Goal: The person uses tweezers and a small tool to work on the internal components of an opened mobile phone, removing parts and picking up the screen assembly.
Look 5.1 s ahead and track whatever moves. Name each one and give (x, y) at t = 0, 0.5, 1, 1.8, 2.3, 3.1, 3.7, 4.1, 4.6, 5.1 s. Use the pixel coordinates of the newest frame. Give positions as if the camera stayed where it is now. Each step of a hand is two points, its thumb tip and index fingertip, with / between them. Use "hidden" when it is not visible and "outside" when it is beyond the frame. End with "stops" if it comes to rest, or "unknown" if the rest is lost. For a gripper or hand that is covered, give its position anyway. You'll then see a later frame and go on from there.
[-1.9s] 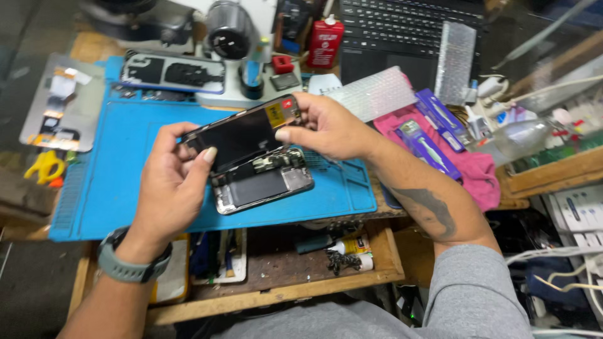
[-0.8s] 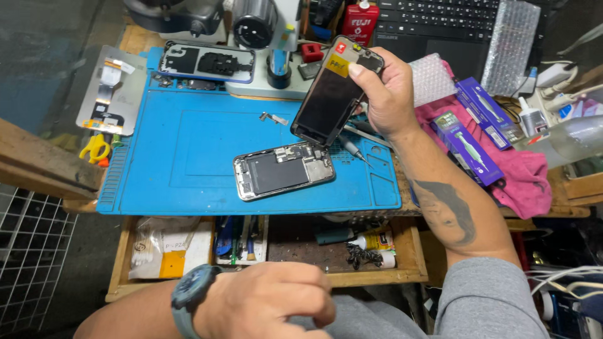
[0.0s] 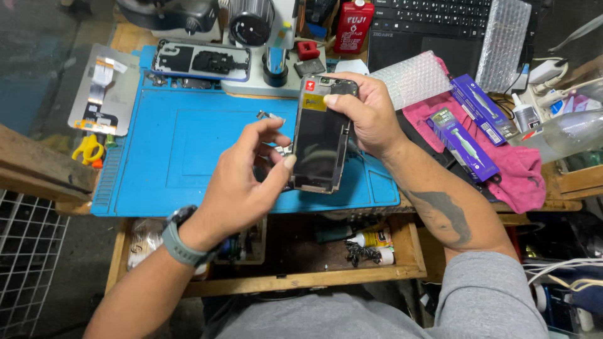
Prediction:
black phone screen assembly with yellow sticker: (322, 134) (298, 137) (300, 138) (291, 136) (181, 94) (287, 166) (383, 84) (401, 81) (401, 86) (400, 93)
opened phone body with exposed battery: (276, 162) (276, 162) (276, 162) (276, 162) (276, 162) (276, 162) (276, 162) (280, 171) (279, 170) (270, 174)
left hand: (291, 162)/(283, 127) (280, 152)/(288, 146) (282, 155)/(286, 150) (272, 149)/(279, 143) (144, 95)/(149, 80) (282, 195)/(266, 143) (286, 188)/(251, 104) (276, 206)/(259, 142) (272, 201)/(254, 156) (263, 201)/(250, 158)
right hand: (330, 99)/(318, 85) (344, 92)/(311, 88) (334, 110)/(315, 100) (337, 98)/(319, 91) (354, 70)/(338, 65) (310, 204)/(301, 158) (390, 120)/(400, 75) (406, 110)/(414, 76) (346, 126)/(345, 95) (288, 129)/(285, 115)

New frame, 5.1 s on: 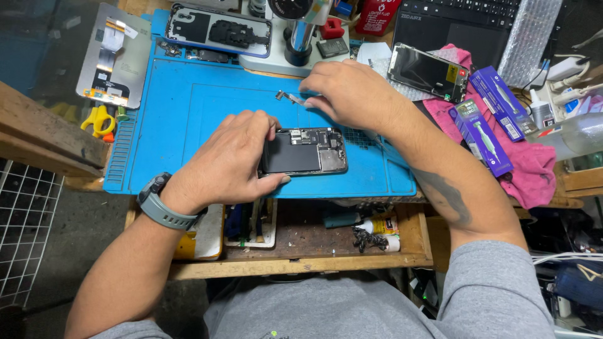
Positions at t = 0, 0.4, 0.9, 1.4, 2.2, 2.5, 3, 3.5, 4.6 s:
opened phone body with exposed battery: (298, 153) (290, 149) (274, 152) (211, 97) (221, 98) (251, 122) (293, 142) (292, 137) (309, 129)
left hand: (283, 181)/(272, 134) (272, 176)/(266, 135) (275, 183)/(261, 131) (213, 123)/(195, 76) (219, 128)/(194, 66) (247, 156)/(231, 98) (289, 170)/(277, 132) (292, 170)/(263, 125) (288, 163)/(250, 83)
right hand: (309, 106)/(307, 92) (329, 110)/(330, 89) (352, 88)/(362, 69) (359, 78)/(364, 62) (354, 89)/(357, 71) (350, 89)/(355, 70) (345, 106)/(335, 91) (350, 141)/(339, 77) (329, 158)/(351, 82)

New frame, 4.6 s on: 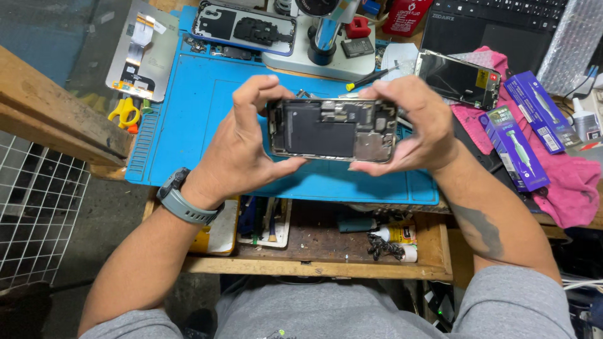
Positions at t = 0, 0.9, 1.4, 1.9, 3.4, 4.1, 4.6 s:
opened phone body with exposed battery: (332, 130) (340, 129) (343, 130) (330, 138) (349, 124) (344, 124) (332, 111)
left hand: (309, 163)/(276, 82) (310, 167)/(318, 128) (313, 167)/(308, 117) (312, 172)/(302, 83) (355, 184)/(325, 94) (353, 175)/(323, 110) (340, 154)/(312, 94)
right hand: (350, 160)/(378, 85) (357, 155)/(384, 93) (356, 159)/(384, 98) (345, 168)/(367, 102) (369, 143)/(357, 68) (362, 158)/(363, 67) (361, 116)/(360, 56)

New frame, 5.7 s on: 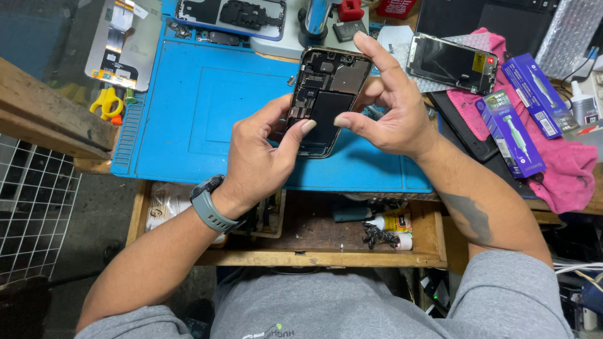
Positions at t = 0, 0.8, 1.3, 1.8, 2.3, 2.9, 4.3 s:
opened phone body with exposed battery: (324, 102) (326, 98) (324, 98) (328, 98) (330, 98) (332, 99) (303, 119)
left hand: (310, 124)/(310, 98) (310, 133)/(304, 83) (305, 128)/(301, 85) (310, 132)/(301, 80) (315, 134)/(305, 88) (320, 133)/(310, 87) (281, 122)/(289, 89)
right hand: (342, 121)/(362, 41) (336, 108)/(357, 45) (338, 104)/(358, 44) (343, 93)/(357, 33) (343, 89)/(361, 32) (340, 68)/(349, 56) (355, 65)/(353, 61)

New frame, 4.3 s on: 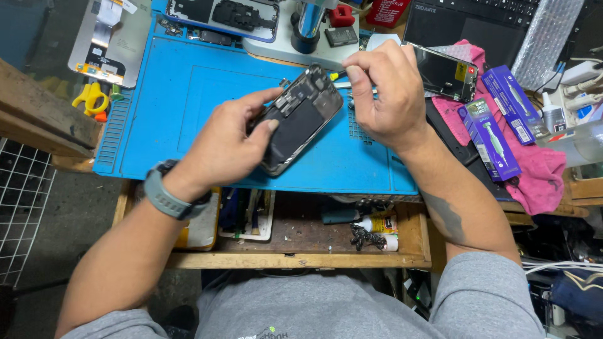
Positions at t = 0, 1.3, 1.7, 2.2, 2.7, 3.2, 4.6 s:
opened phone body with exposed battery: (297, 121) (280, 134) (280, 135) (280, 141) (278, 141) (273, 144) (273, 144)
left hand: (276, 123)/(285, 90) (274, 169)/(267, 111) (274, 169)/(266, 112) (270, 174)/(269, 113) (275, 174)/(280, 101) (293, 88)/(292, 81) (270, 72)/(266, 67)
right hand: (351, 69)/(349, 65) (323, 133)/(310, 120) (319, 131)/(309, 118) (331, 78)/(334, 77) (322, 85)/(323, 77) (320, 91)/(323, 84) (308, 89)/(309, 79)

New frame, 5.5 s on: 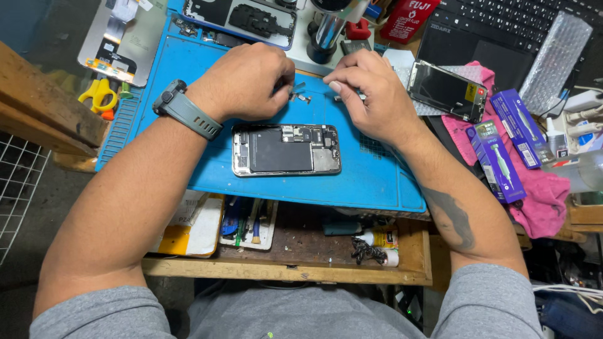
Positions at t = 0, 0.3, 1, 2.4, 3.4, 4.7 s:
opened phone body with exposed battery: (286, 151) (286, 151) (289, 152) (287, 151) (276, 152) (272, 152)
small silver metal cover plate: (298, 87) (293, 66) hidden hidden hidden hidden
metal tweezers: hidden hidden hidden (398, 128) (372, 116) (347, 132)
left hand: (284, 89)/(286, 85) (294, 73)/(294, 65) (270, 182)/(272, 119) (266, 181)/(269, 121) (260, 181)/(261, 121) (261, 185)/(266, 102)
right hand: (334, 88)/(329, 82) (343, 89)/(341, 79) (355, 145)/(335, 136) (417, 78)/(418, 79) (372, 122)/(379, 117) (342, 141)/(346, 128)

